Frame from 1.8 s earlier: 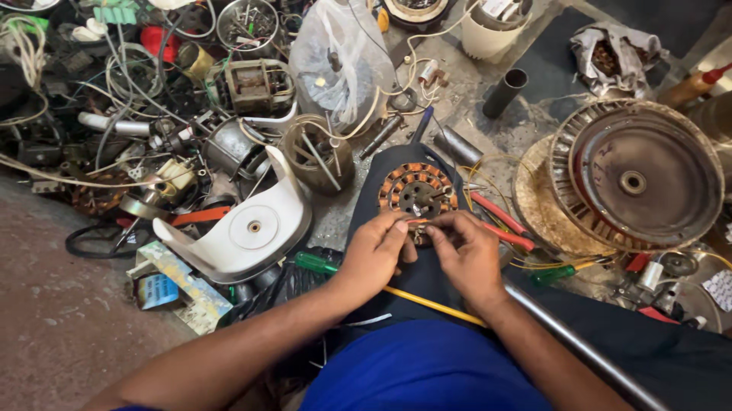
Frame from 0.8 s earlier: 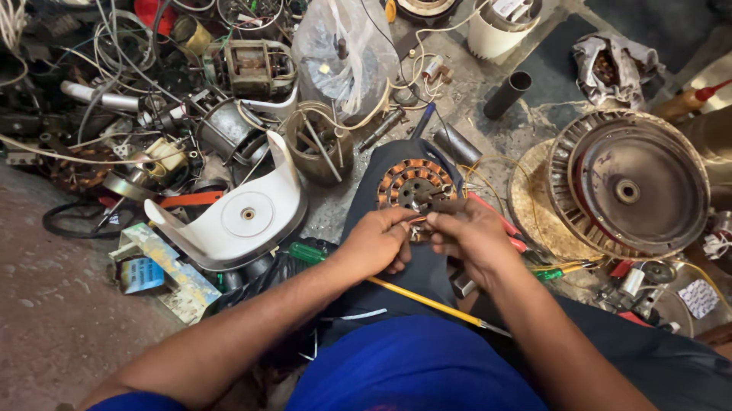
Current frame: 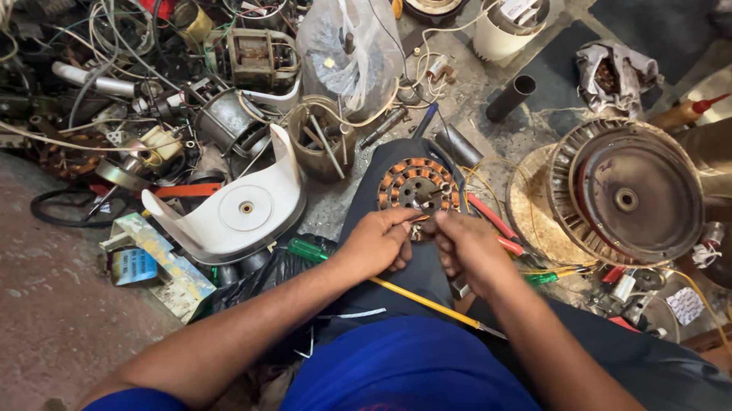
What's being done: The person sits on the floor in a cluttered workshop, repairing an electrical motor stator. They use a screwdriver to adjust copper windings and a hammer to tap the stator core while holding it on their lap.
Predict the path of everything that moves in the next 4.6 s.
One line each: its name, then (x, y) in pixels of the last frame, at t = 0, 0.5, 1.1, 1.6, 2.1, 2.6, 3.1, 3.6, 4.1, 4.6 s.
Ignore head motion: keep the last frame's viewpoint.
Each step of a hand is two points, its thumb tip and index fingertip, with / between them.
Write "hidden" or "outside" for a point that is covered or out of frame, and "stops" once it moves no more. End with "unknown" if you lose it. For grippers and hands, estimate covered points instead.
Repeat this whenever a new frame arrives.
long thin dark wire: (447, 135) (447, 135) (449, 140) (457, 141) (457, 148) (455, 127) (462, 119) (459, 116) (474, 129) (486, 118)
left hand: (408, 225)/(423, 214) (409, 227)/(425, 217) (405, 223)/(421, 215) (404, 229)/(407, 210) (414, 232)/(412, 221) (410, 213)/(400, 209) (406, 211)/(402, 205) (403, 212)/(398, 197) (414, 215)/(412, 209) (418, 212)/(416, 211)
right hand: (439, 223)/(438, 220) (434, 217)/(443, 221) (437, 230)/(438, 211) (429, 217)/(430, 231) (421, 221)/(415, 223) (452, 185)/(453, 181) (460, 180)/(462, 174) (468, 178)/(471, 178) (456, 194)/(464, 187) (469, 188)/(471, 186)

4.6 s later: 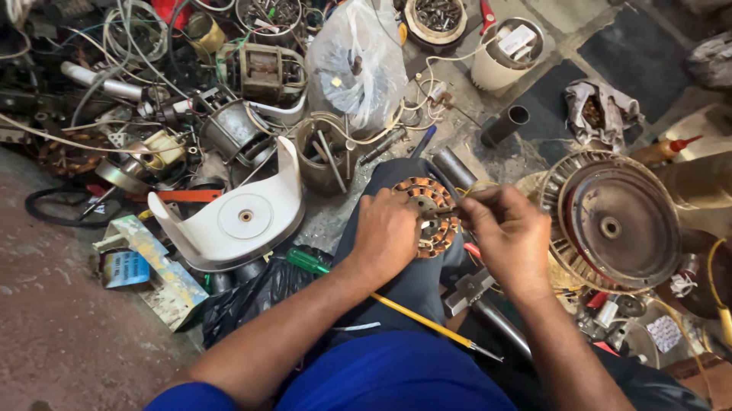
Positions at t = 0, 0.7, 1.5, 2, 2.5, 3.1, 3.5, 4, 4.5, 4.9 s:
copper-wound motor stator with shaft: (426, 216) (424, 212) (427, 214) (426, 209) (428, 204) (429, 208) (430, 209) (433, 209) (446, 206) (440, 196)
long thin dark wire: (488, 135) (514, 131) (501, 141) (513, 149) (510, 127) (464, 139) (475, 139) (497, 138) (509, 140) (505, 147)
left hand: (416, 220)/(414, 220) (414, 216)/(408, 212) (415, 217)/(412, 215) (414, 210)/(413, 211) (413, 216)/(415, 203) (415, 228)/(414, 204) (411, 232)/(412, 203) (418, 211)/(416, 200) (422, 210)/(412, 205) (438, 202)/(428, 187)
right hand: (468, 200)/(470, 198) (485, 192)/(487, 191) (465, 208)/(468, 207) (472, 202)/(476, 200) (481, 201)/(485, 200) (466, 206)/(473, 205) (464, 214)/(469, 206) (485, 216)/(487, 213) (502, 211)/(503, 211) (483, 200)/(482, 202)

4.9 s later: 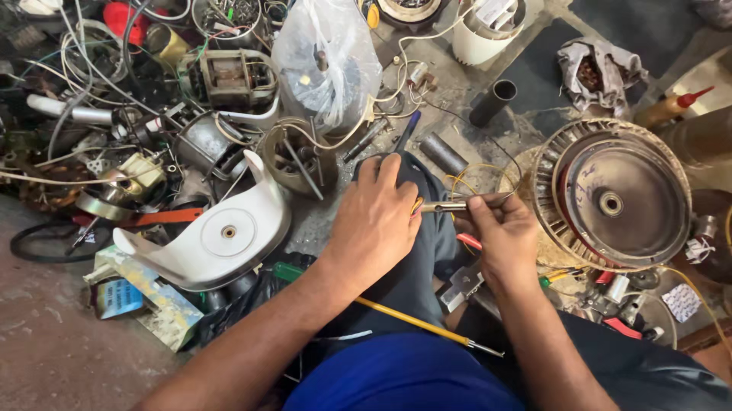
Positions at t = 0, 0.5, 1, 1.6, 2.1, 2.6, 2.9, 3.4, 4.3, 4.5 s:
copper-wound motor stator with shaft: (421, 207) (418, 206) (394, 203) (405, 209) (405, 221) (411, 225) (411, 228) (403, 233) (413, 224) (412, 223)
long thin dark wire: (494, 139) (497, 139) (509, 137) (444, 148) (436, 159) hidden hidden hidden hidden hidden
left hand: (419, 213)/(407, 199) (418, 216)/(409, 191) (400, 184)/(390, 175) (395, 185)/(391, 175) (392, 227)/(386, 227) (387, 234)/(378, 231) (392, 224)/(389, 221) (386, 228)/(379, 224) (401, 224)/(399, 196) (408, 217)/(396, 190)
right hand: (476, 199)/(475, 201) (481, 198)/(481, 199) (504, 191)/(503, 191) (444, 203)/(447, 199) (424, 207)/(437, 204) (424, 209)/(440, 203) (423, 215)/(437, 203) (422, 217)/(425, 203) (440, 197)/(446, 200) (442, 197)/(450, 203)

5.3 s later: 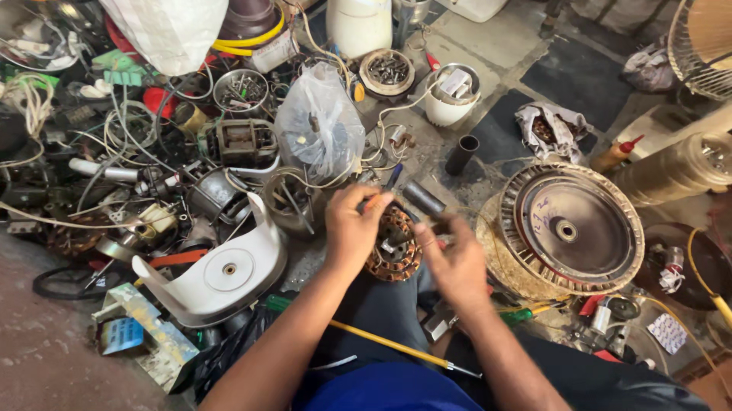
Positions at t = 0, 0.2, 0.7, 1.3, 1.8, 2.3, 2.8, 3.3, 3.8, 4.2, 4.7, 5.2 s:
copper-wound motor stator with shaft: (392, 243) (394, 248) (400, 246) (401, 250) (405, 247) (395, 229) (398, 250) (408, 255) (410, 246) (398, 238) (410, 249) (397, 235)
long thin dark wire: hidden (447, 180) (441, 191) (450, 199) (456, 205) (489, 192) (492, 201) (505, 188) (494, 185) (494, 157) (508, 169) (444, 161)
left hand: (386, 198)/(376, 195) (389, 198)/(389, 196) (398, 205)/(392, 204) (411, 217)/(411, 213) (408, 240)/(405, 234) (438, 247)/(433, 229) (385, 210)/(387, 216) (437, 217)/(434, 219) (428, 212)/(417, 210) (425, 228)/(427, 198) (436, 235)/(425, 226) (384, 237)/(365, 201)
right hand: (426, 227)/(436, 222) (449, 218)/(465, 182) (421, 222)/(427, 220) (428, 228)/(434, 222) (458, 232)/(441, 220) (468, 214)/(463, 186) (472, 222)/(473, 213) (462, 221)/(463, 212) (466, 218)/(499, 185) (490, 217)/(509, 203) (490, 219)/(505, 214) (452, 236)/(468, 231)

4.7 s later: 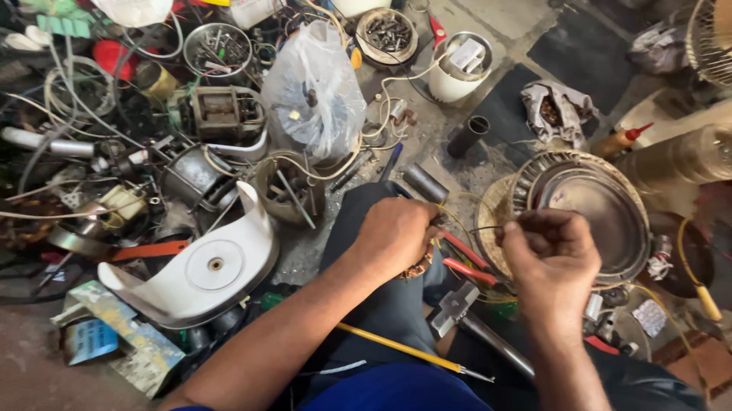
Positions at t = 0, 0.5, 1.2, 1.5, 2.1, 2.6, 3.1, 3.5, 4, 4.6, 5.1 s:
copper-wound motor stator with shaft: (414, 251) (398, 233) (394, 229) (395, 230) stops
long thin dark wire: (535, 166) (461, 153) (432, 143) (431, 146) (442, 155) (446, 163) (456, 158) (447, 167) (447, 152) (442, 161) (455, 153)
left hand: (445, 236)/(431, 224) (382, 235)/(359, 192) (394, 233)/(382, 207) (395, 233)/(384, 211) (396, 238)/(383, 212) (398, 240)/(386, 212) stops
right hand: (510, 222)/(528, 217) (466, 241)/(487, 237) (458, 226)/(474, 225) (453, 227)/(465, 225) (459, 222)/(471, 218) (452, 218)/(460, 217) (465, 217)/(467, 216) (459, 233)/(467, 228) (474, 222)/(483, 217) (468, 228)/(469, 221) (478, 228)/(482, 219)

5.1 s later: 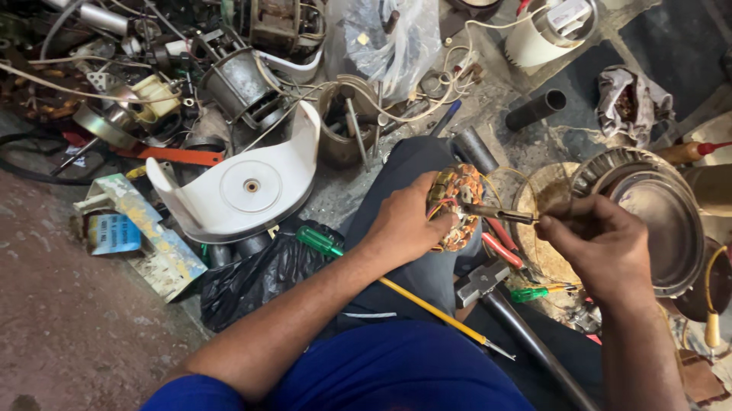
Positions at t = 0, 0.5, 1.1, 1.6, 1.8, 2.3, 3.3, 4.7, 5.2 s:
long thin dark wire: (549, 131) (557, 121) (548, 120) (546, 125) (542, 123) (548, 119) (541, 129) (513, 143) (506, 140)
left hand: (454, 217)/(444, 177) (454, 219)/(443, 177) (451, 220)/(439, 180) (456, 232)/(459, 181) (456, 232)/(463, 183) (463, 243)/(465, 183) (475, 226)/(472, 185) (453, 218)/(467, 181) (464, 227)/(469, 184)
right hand: (547, 221)/(554, 212) (555, 215)/(566, 211) (549, 212)/(563, 211) (533, 214)/(550, 209) (536, 216)/(553, 207) (542, 218)/(562, 207) (535, 218)/(551, 210) (484, 232)/(494, 236) (475, 229)/(486, 218)

